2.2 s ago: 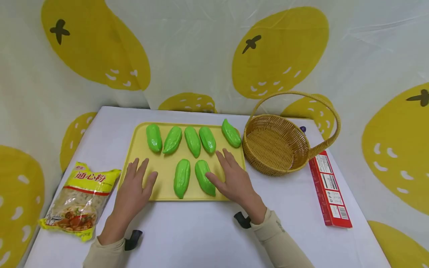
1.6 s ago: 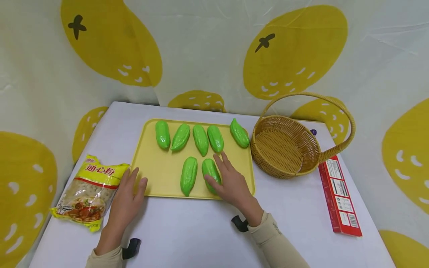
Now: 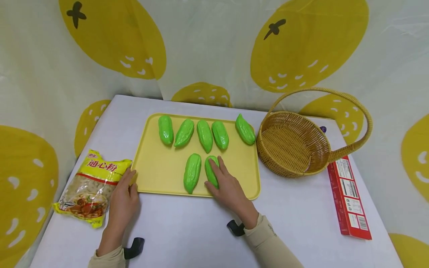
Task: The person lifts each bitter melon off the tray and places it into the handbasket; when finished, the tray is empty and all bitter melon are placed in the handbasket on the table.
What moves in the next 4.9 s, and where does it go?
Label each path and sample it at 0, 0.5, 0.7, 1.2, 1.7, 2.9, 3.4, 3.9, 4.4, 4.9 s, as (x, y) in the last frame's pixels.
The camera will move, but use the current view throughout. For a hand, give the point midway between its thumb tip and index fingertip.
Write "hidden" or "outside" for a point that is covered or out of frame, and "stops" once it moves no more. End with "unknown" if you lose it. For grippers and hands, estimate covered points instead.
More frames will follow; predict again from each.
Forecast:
green bitter melon: (212, 171) (213, 170) (214, 167) (221, 159) (241, 147) (277, 135) (276, 136) (271, 137) (270, 136) (268, 135)
right hand: (211, 171) (212, 170) (213, 167) (220, 159) (242, 145) (284, 129) (283, 127) (277, 128) (274, 127) (272, 128)

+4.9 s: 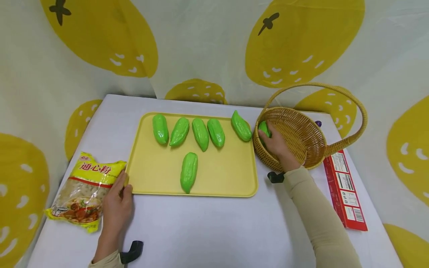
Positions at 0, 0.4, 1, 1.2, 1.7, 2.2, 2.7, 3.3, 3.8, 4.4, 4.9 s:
right hand: (268, 125) (268, 125) (281, 124) (281, 123) (272, 122) (256, 125) (239, 134) (211, 153) (196, 159) (186, 163) (186, 166)

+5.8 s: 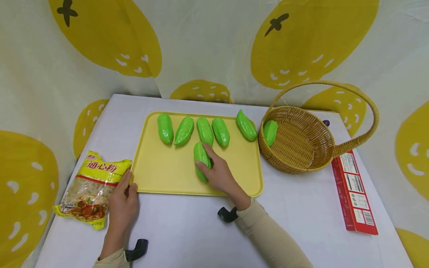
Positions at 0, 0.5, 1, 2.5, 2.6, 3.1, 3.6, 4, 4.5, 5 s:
green bitter melon: (202, 161) (213, 153) (222, 147) (259, 135) (262, 135) (272, 135) (279, 133) (285, 134) (283, 138) (283, 140)
right hand: (204, 152) (216, 143) (227, 136) (269, 125) (272, 125) (282, 123) (291, 121) (294, 123) (291, 127) (289, 128)

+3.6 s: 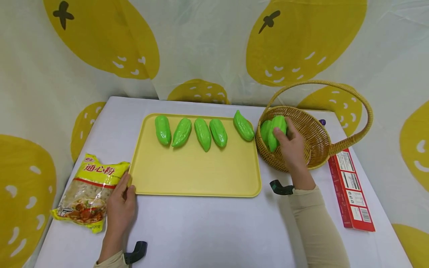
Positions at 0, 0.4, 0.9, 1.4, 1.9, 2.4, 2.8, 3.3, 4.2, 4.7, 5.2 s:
right hand: (287, 121) (291, 122) (288, 126) (286, 128) (284, 128) (288, 129) (293, 127) (283, 124) (254, 123) (248, 124) (244, 123)

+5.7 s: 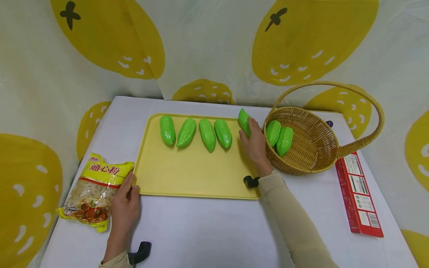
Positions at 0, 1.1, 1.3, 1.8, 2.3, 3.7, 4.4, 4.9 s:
green bitter melon: (245, 124) (242, 125) (241, 125) (240, 126) (241, 126) (273, 132) (294, 131) (303, 134)
right hand: (249, 124) (249, 127) (249, 127) (249, 127) (250, 127) (286, 135) (307, 131) (314, 132)

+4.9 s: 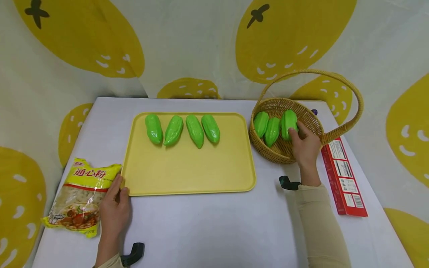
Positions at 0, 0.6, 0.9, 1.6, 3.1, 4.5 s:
right hand: (300, 123) (297, 124) (297, 127) (297, 132) (261, 119) (211, 124)

